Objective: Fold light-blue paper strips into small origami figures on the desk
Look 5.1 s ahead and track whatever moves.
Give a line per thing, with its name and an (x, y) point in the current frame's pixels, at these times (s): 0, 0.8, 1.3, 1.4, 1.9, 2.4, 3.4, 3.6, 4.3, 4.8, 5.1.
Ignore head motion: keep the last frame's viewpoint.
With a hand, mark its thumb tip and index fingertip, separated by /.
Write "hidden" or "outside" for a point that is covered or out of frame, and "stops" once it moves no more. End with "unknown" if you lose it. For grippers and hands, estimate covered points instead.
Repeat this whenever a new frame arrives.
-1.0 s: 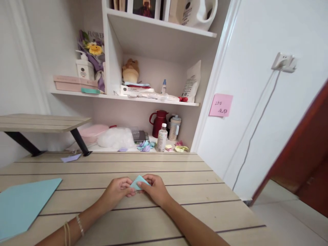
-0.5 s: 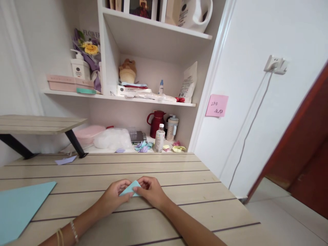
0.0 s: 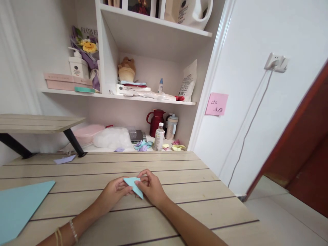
small light-blue folded origami paper: (134, 185) (131, 180) (133, 183) (134, 184) (135, 192) (132, 185) (132, 180) (132, 181) (135, 186) (135, 192) (134, 191)
left hand: (133, 188)/(135, 185) (132, 184)/(134, 176) (132, 186)/(134, 175) (132, 187)/(134, 175) (131, 185)/(131, 180) (128, 181)/(128, 177) (129, 184)/(129, 177) (129, 184)/(129, 179) (131, 186)/(133, 180) (136, 198)/(137, 183) (134, 194)/(137, 181)
right hand: (137, 182)/(139, 178) (132, 191)/(131, 179) (138, 184)/(133, 175) (140, 184)/(135, 175) (141, 186)/(134, 186) (135, 188)/(136, 183) (139, 184)/(135, 178) (139, 184)/(136, 180) (139, 181)/(135, 180) (138, 183)/(134, 186) (138, 182)/(134, 183)

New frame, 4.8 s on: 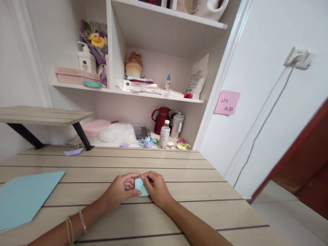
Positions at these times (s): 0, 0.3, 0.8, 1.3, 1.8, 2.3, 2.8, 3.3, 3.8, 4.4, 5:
small light-blue folded origami paper: (140, 187) (140, 185) (141, 186) (141, 184) (138, 172) (136, 177) (141, 174) (139, 175) (140, 175) (139, 180) (141, 182)
left hand: (141, 192)/(142, 178) (140, 188)/(142, 176) (141, 195)/(144, 175) (140, 186)/(141, 177) (135, 176)/(132, 176) (138, 183)/(138, 184) (136, 179)/(135, 177) (136, 182)/(135, 176) (137, 181)/(136, 180) (139, 182)/(138, 177) (140, 182)/(138, 187)
right hand: (143, 178)/(140, 180) (144, 177)/(140, 177) (143, 177)/(143, 178) (144, 178)/(145, 172) (138, 187)/(142, 174) (146, 174)/(143, 176) (147, 172)/(147, 176) (145, 175)/(143, 171) (146, 173)/(143, 174) (143, 178)/(140, 179) (143, 174)/(144, 171)

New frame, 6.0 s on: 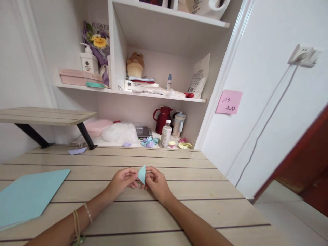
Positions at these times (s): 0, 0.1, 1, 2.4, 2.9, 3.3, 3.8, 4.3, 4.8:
small light-blue folded origami paper: (142, 175) (142, 175) (140, 181) (140, 179) (140, 182) (140, 182) (139, 180) stops
left hand: (139, 175)/(138, 176) (139, 175)/(139, 176) (140, 181)/(139, 178) (141, 179)/(142, 179) (140, 181)/(145, 180) (139, 180)/(142, 179) (137, 180)/(142, 178) (135, 180)/(142, 177) (135, 180)/(140, 176)

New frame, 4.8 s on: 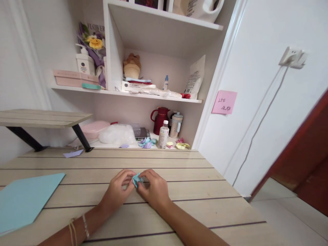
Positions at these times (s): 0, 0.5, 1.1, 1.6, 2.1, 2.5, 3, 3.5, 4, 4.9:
left hand: (132, 182)/(137, 178) (135, 181)/(139, 181) (136, 179)/(135, 175) (136, 179)/(136, 171) (134, 180)/(135, 170) (134, 182)/(136, 171) (136, 183)/(139, 173) (139, 186)/(137, 175) (139, 184)/(137, 175) (139, 183)/(137, 174)

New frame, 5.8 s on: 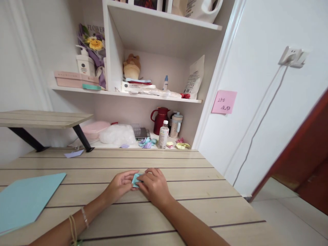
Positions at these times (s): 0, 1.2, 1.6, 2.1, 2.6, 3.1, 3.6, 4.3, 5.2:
left hand: (137, 185)/(140, 173) (140, 187)/(140, 178) (140, 187)/(142, 179) (138, 182)/(137, 174) (141, 191)/(138, 184) (138, 183)/(136, 173) (137, 186)/(139, 175) (136, 179)/(135, 174) (136, 177)/(131, 177)
right hand: (138, 183)/(138, 181) (142, 180)/(140, 182) (139, 182)/(136, 183) (140, 184)/(139, 178) (141, 182)/(141, 179) (144, 182)/(135, 171) (143, 182)/(139, 171) (142, 181)/(138, 178) (140, 180)/(136, 176)

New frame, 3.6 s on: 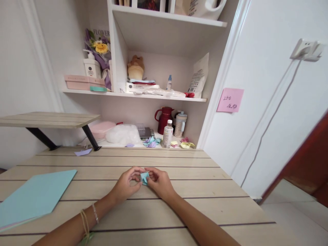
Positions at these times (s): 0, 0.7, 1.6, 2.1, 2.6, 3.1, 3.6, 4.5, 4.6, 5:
small light-blue folded origami paper: (145, 178) (140, 176) (142, 172) (143, 174) (142, 175) (144, 175) (146, 177) (145, 176) (144, 175) (141, 172)
left hand: (142, 183)/(145, 173) (141, 177)/(141, 172) (142, 175)/(137, 174) (141, 174)/(135, 175) (141, 177)/(139, 173) (142, 177)/(138, 179) (143, 180)/(142, 185) (141, 175)/(135, 174) (141, 174)/(134, 174) (138, 170)/(133, 168)
right hand: (148, 180)/(144, 170) (147, 179)/(143, 176) (145, 178)/(141, 174) (144, 181)/(145, 178) (145, 182)/(143, 178) (144, 181)/(145, 182) (144, 180)/(147, 176) (143, 180)/(147, 171) stops

